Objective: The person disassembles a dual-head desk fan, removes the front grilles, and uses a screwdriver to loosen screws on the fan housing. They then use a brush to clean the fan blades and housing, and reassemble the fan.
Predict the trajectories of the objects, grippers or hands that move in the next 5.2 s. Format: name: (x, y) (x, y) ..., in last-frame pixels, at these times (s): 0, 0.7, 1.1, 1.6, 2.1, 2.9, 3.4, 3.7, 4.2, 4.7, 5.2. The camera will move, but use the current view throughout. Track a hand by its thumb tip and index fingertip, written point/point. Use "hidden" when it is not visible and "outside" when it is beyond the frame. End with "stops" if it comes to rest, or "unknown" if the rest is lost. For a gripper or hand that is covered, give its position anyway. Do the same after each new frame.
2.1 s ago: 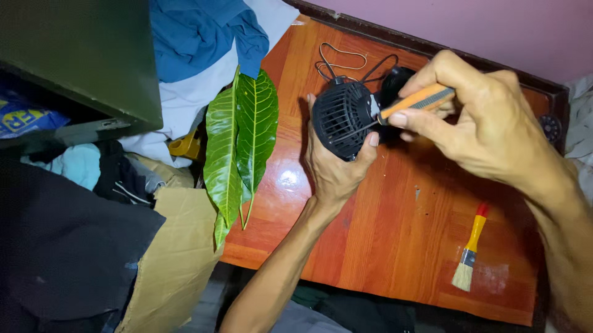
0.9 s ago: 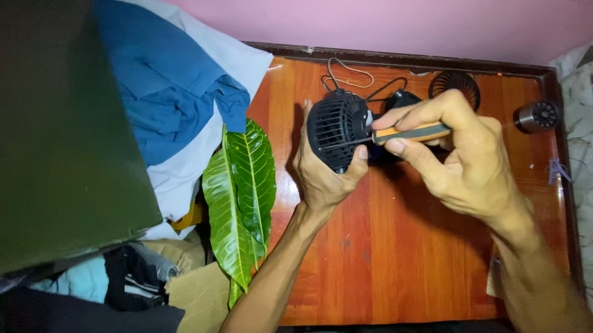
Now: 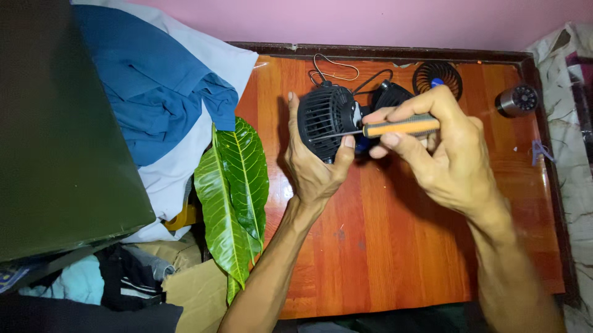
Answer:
black dual-head desk fan: (350, 118) (352, 118) (351, 118) (354, 120) (365, 128) (369, 139) (380, 147) (379, 147) (371, 150) (386, 142) (397, 139)
orange and gray screwdriver: (375, 130) (383, 129) (381, 130) (381, 136) (389, 152) (418, 141) (397, 125) (397, 124) (383, 138) (401, 166) (400, 175)
left hand: (349, 137)/(289, 95) (352, 139)/(286, 93) (350, 139)/(285, 94) (350, 142)/(286, 94) (361, 151)/(306, 100) (308, 129)/(326, 144) (367, 160)/(341, 109) (376, 181)/(369, 133) (356, 162)/(340, 124) (342, 167)/(334, 123) (361, 173)/(344, 127)
right hand: (386, 130)/(398, 119) (390, 119)/(398, 116) (400, 125)/(406, 130) (390, 134)/(402, 136) (401, 143)/(412, 141) (416, 166)/(425, 142) (396, 143)/(393, 131) (395, 140)/(391, 130) (381, 157)/(388, 146) (399, 179)/(406, 169) (401, 182)/(407, 171)

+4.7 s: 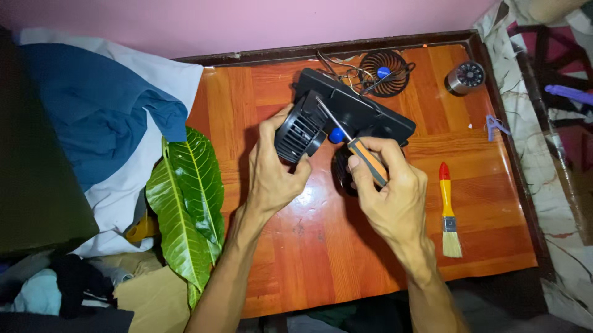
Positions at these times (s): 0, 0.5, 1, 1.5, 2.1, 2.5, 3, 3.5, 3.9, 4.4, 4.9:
black dual-head desk fan: (341, 122) (351, 117) (346, 115) (348, 120) (356, 137) (353, 132) (332, 140) (318, 147) (314, 144) (319, 153) (330, 161)
orange and gray screwdriver: (354, 143) (358, 152) (368, 151) (370, 156) (358, 201) (357, 205) (331, 186) (314, 195) (313, 192) (328, 213) (327, 228)
left hand: (304, 152)/(285, 111) (322, 155)/(299, 113) (310, 146)/(298, 116) (310, 153)/(301, 126) (331, 189)/(316, 148) (321, 187)/(306, 151) (298, 205)/(279, 167) (301, 214)/(289, 173) (298, 213)/(283, 177) (303, 221)/(286, 186) (304, 211)/(284, 176)
right hand: (353, 156)/(360, 145) (359, 159)/(364, 147) (372, 159)/(382, 149) (371, 163)/(385, 159) (360, 207)/(360, 205) (347, 205)/(356, 199) (312, 193)/(318, 160) (298, 207)/(298, 165) (296, 204)/(293, 168) (326, 220)/(326, 201) (328, 237)/(326, 222)

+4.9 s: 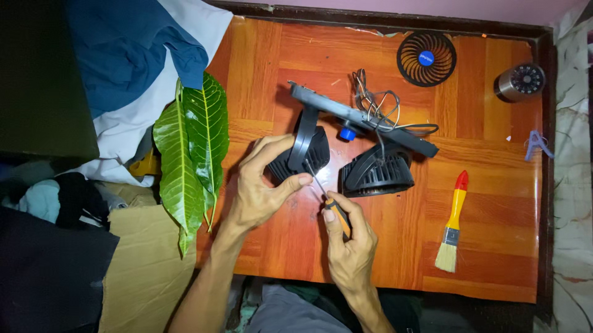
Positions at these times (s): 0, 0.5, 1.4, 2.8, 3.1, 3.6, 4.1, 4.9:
black dual-head desk fan: (348, 134) (348, 118) (288, 108) (282, 134) stops
orange and gray screwdriver: (330, 202) (351, 179) (349, 215) (364, 228) (366, 228) (360, 226) stops
left hand: (310, 179)/(298, 140) (314, 175)/(304, 128) (321, 187)/(281, 145) (328, 214)/(311, 175) (327, 214)/(311, 176) (328, 214)/(311, 176) (326, 217)/(310, 179) (320, 215)/(311, 177)
right hand: (329, 210)/(331, 196) (350, 187)/(356, 169) (350, 224)/(359, 217) (370, 239)/(372, 226) (373, 239)/(373, 226) (378, 231)/(364, 227) (357, 231)/(357, 226) (355, 233)/(361, 228)

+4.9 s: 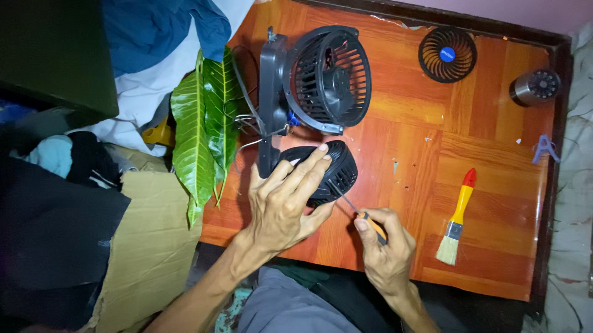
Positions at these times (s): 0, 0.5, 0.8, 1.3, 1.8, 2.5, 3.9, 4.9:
black dual-head desk fan: (298, 113) (295, 113) (295, 113) (293, 111) (294, 111) (292, 110) (290, 104) (274, 108)
orange and gray screwdriver: (361, 215) (356, 218) (360, 213) (354, 214) (360, 208) (348, 202) (348, 205) (389, 182)
left hand: (329, 198)/(326, 158) (327, 197)/(324, 157) (330, 196)/(324, 156) (330, 198)/(323, 153) (327, 197)/(323, 153) (329, 199)/(326, 148) (328, 192)/(324, 144) (314, 190)/(305, 149)
right hand: (361, 220)/(366, 216) (356, 231)/(352, 220) (356, 213)/(363, 199) (362, 204)/(346, 223) (355, 211)/(352, 198) (353, 206)/(352, 196) (355, 200)/(337, 201) (371, 176)/(356, 176)

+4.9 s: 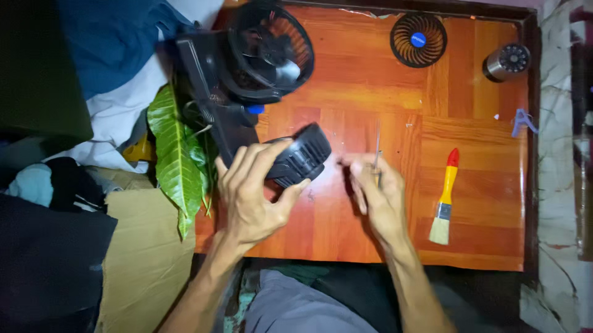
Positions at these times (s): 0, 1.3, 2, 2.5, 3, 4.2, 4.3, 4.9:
black dual-head desk fan: (252, 104) (276, 120) (263, 124) (258, 127) stops
orange and gray screwdriver: (376, 166) (350, 166) (372, 172) (352, 210) (347, 206) (344, 195) (343, 195) (337, 193)
left hand: (302, 182)/(288, 142) (291, 191)/(268, 155) (321, 190)/(298, 141) (322, 181)/(299, 134) (328, 182)/(304, 133) (326, 180)/(304, 136) stops
right hand: (358, 162)/(344, 164) (307, 187)/(322, 132) (358, 173)/(366, 164) (348, 215)/(349, 198) (345, 210)/(346, 193) (343, 202)/(342, 185) (343, 200)/(342, 185) (343, 205)/(341, 189)

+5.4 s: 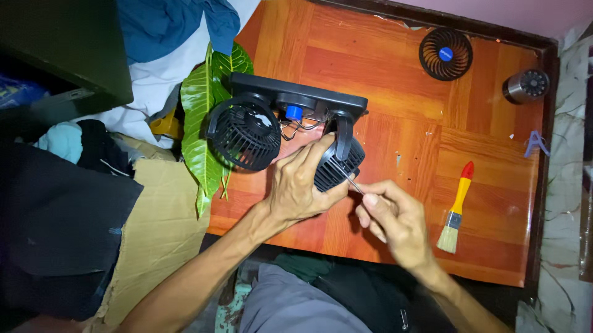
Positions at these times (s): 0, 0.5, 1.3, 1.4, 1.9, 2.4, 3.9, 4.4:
black dual-head desk fan: (291, 121) (292, 121) (290, 123) (290, 123) (288, 122) (290, 122) (289, 128) (307, 129)
orange and gray screwdriver: (362, 192) (365, 198) (365, 198) (364, 200) (362, 195) (371, 195) (377, 185) (370, 192)
left hand: (345, 175)/(333, 134) (349, 178)/(334, 135) (344, 178)/(331, 135) (345, 179)/(331, 136) (345, 177)/(329, 133) (347, 180)/(333, 134) (327, 191)/(315, 153) (309, 137)/(326, 132)
right hand: (370, 198)/(356, 191) (359, 207)/(358, 190) (363, 206)/(363, 199) (361, 209)/(362, 195) (364, 193)/(356, 195) (365, 204)/(362, 191) (342, 195)/(362, 150) (325, 202)/(349, 186)

